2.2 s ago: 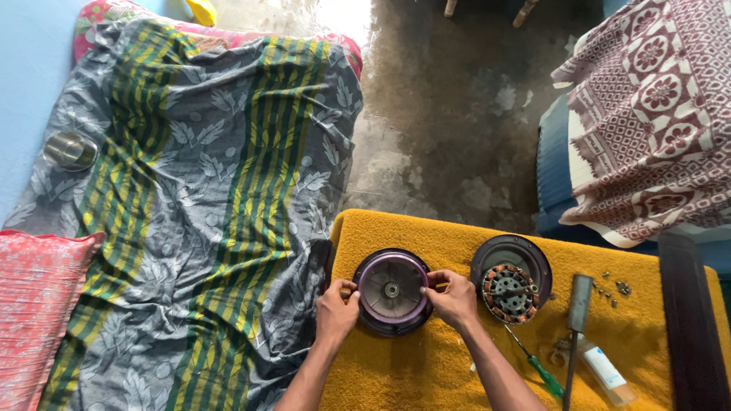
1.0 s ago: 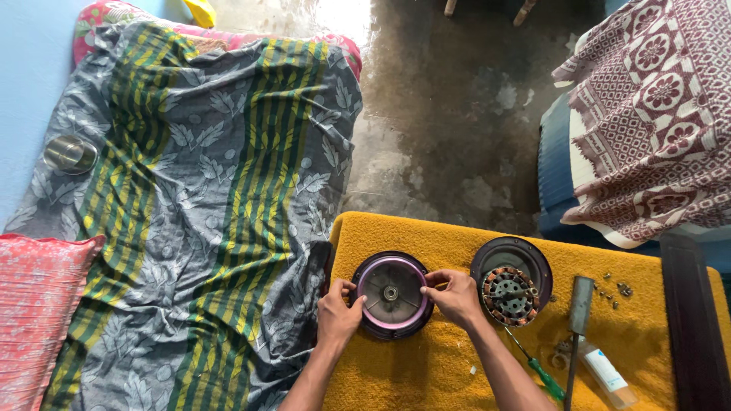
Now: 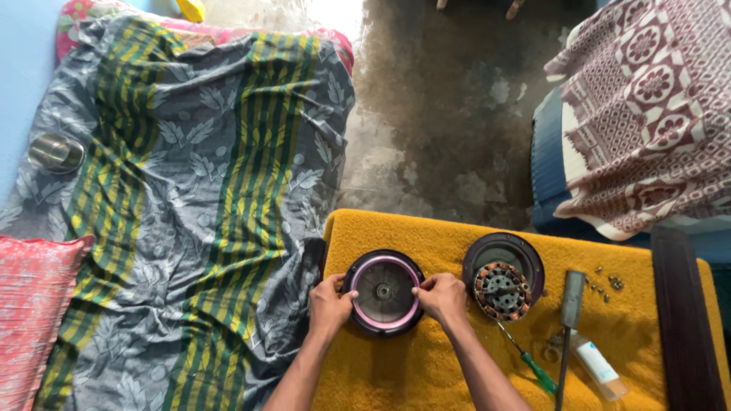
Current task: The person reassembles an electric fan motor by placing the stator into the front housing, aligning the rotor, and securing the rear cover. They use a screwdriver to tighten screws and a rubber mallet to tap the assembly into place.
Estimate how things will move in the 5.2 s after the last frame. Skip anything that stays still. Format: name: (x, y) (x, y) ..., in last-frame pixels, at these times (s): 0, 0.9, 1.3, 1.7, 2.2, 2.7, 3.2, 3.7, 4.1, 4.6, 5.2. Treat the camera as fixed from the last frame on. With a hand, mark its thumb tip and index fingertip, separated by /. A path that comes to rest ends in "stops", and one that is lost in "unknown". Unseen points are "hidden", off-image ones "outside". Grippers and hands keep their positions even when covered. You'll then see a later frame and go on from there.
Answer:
round motor housing with purple ring: (384, 292) (400, 310) (408, 314) (410, 317) (417, 308) (412, 312) (416, 321) stops
stator with copper coils and shaft: (501, 291) (501, 291) (501, 291) (496, 298) (495, 294) (455, 310) (477, 346) (474, 361) (472, 374) (459, 362) (468, 369)
left hand: (355, 292)/(341, 275) (370, 308)/(359, 288) (378, 320)/(366, 304) (385, 323)/(368, 311) (408, 337)/(382, 326) (403, 335)/(378, 322) (442, 329)/(465, 331) (435, 342)/(469, 330) (429, 354)/(457, 343) (421, 333)/(432, 329) (434, 326)/(450, 331)
right hand: (413, 289)/(422, 286) (437, 315)/(445, 311) (481, 311)/(509, 297) (505, 300)/(505, 295) (518, 294)/(520, 298) (472, 313)/(463, 311) (500, 360)/(486, 356) (533, 319)/(521, 306) (537, 280)/(543, 271) (529, 303)/(527, 293) (476, 368)/(479, 356)

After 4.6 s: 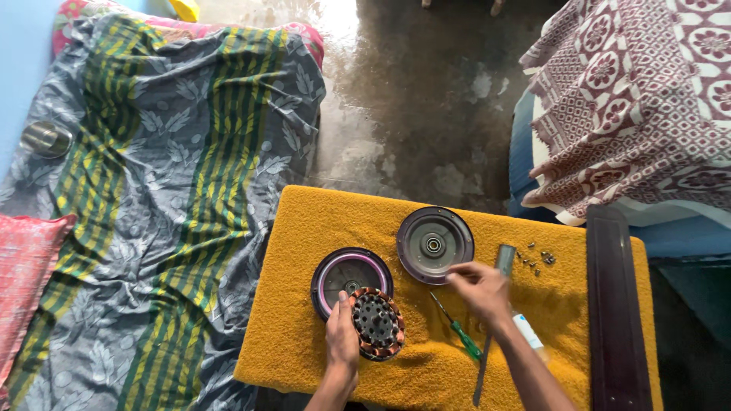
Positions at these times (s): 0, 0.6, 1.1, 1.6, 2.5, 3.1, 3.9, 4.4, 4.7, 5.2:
round motor housing with purple ring: (352, 285) (352, 285) (352, 285) (352, 285) (366, 287) (361, 289) (368, 297) (376, 298) stops
stator with copper coils and shaft: (375, 324) (372, 327) (371, 312) (381, 311) (379, 292) (369, 291) (359, 295) (363, 296) (359, 296) (341, 294)
left hand: (337, 292)/(357, 295) (346, 285)/(367, 294) (342, 286)/(358, 286) (355, 303)/(373, 303) (352, 296)/(331, 290) (353, 300)/(335, 283) (355, 303)/(343, 285) (357, 291)/(346, 288) (355, 290)/(345, 286) (356, 296)/(339, 289)
right hand: (451, 278)/(452, 270) (377, 323)/(383, 314) (400, 335)/(413, 310) (387, 341)/(386, 324) (397, 297)/(405, 306) (390, 291)/(397, 296) (374, 296)/(382, 298) (375, 298)/(382, 298) (364, 301)/(385, 304) (361, 305)/(351, 292)

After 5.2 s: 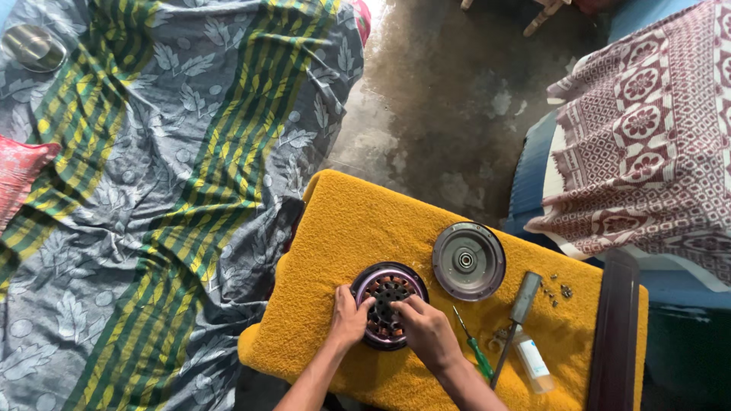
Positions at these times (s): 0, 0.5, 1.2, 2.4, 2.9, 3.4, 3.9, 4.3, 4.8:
left hand: (372, 297)/(352, 287) (360, 286)/(355, 288) (350, 291)/(352, 290) stops
right hand: (399, 315)/(392, 302) (397, 311)/(399, 308) (394, 312)/(406, 314) (394, 313)/(402, 303) (386, 300)/(411, 304) (391, 304)/(400, 313) (399, 323)/(404, 314) (389, 296)/(406, 317) (404, 320)/(403, 312)

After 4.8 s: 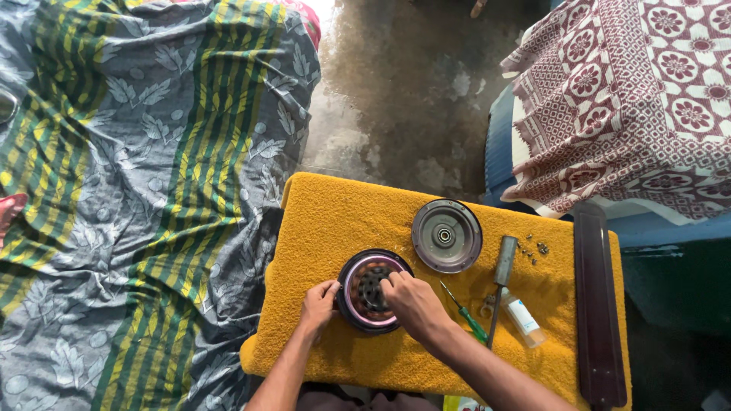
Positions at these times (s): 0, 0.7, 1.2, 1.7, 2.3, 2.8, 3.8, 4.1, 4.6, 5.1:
round motor housing with purple ring: (375, 291) (376, 292) (374, 292) (378, 290) (376, 290) (372, 288) (379, 273) stops
stator with copper coils and shaft: (376, 289) (375, 292) (373, 291) (376, 291) (377, 288) (372, 285) (380, 273) stops
left hand: (338, 283)/(344, 281) (338, 283)/(344, 283) (339, 283)/(343, 281) (341, 282)/(341, 281) (340, 282)/(336, 276) (341, 285)/(339, 271) (347, 274)/(341, 258) stops
right hand: (395, 297)/(392, 290) (385, 309)/(391, 287) (378, 275)/(399, 296) (395, 296)/(397, 291) (419, 290)/(421, 284) (409, 292)/(406, 277) (408, 275)/(409, 253) (400, 274)/(394, 270) (380, 261)/(399, 279) (398, 277)/(389, 262)

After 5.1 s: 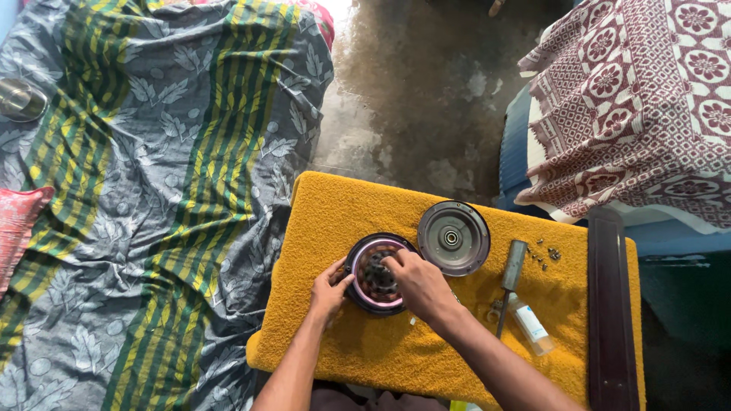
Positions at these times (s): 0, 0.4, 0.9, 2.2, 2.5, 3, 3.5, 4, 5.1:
right hand: (401, 278)/(392, 262) (389, 268)/(400, 273) (401, 278)/(390, 259) (397, 275)/(399, 275) (380, 265)/(403, 275) (401, 278)/(399, 273) (388, 274)/(403, 270) (379, 273)/(394, 281) (428, 267)/(418, 307)

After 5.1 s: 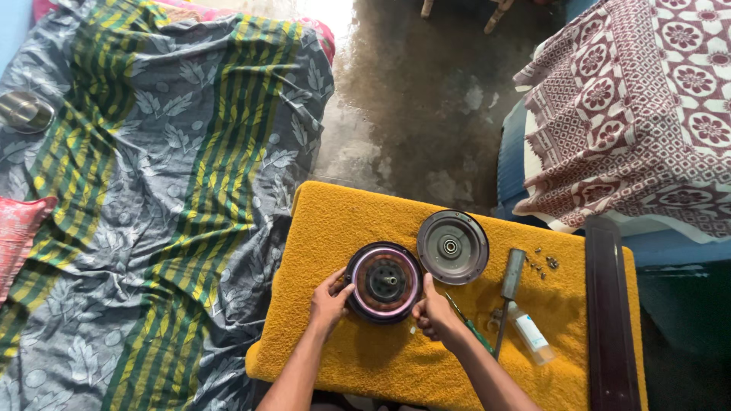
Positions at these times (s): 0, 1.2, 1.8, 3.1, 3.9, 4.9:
left hand: (352, 286)/(345, 267) (401, 278)/(396, 270) (364, 288)/(344, 258) (345, 289)/(342, 264) stops
right hand: (430, 274)/(420, 314) (411, 318)/(421, 338) (405, 281)/(401, 273) (392, 290)/(399, 277) (397, 285)/(393, 275) (390, 265)/(405, 279)

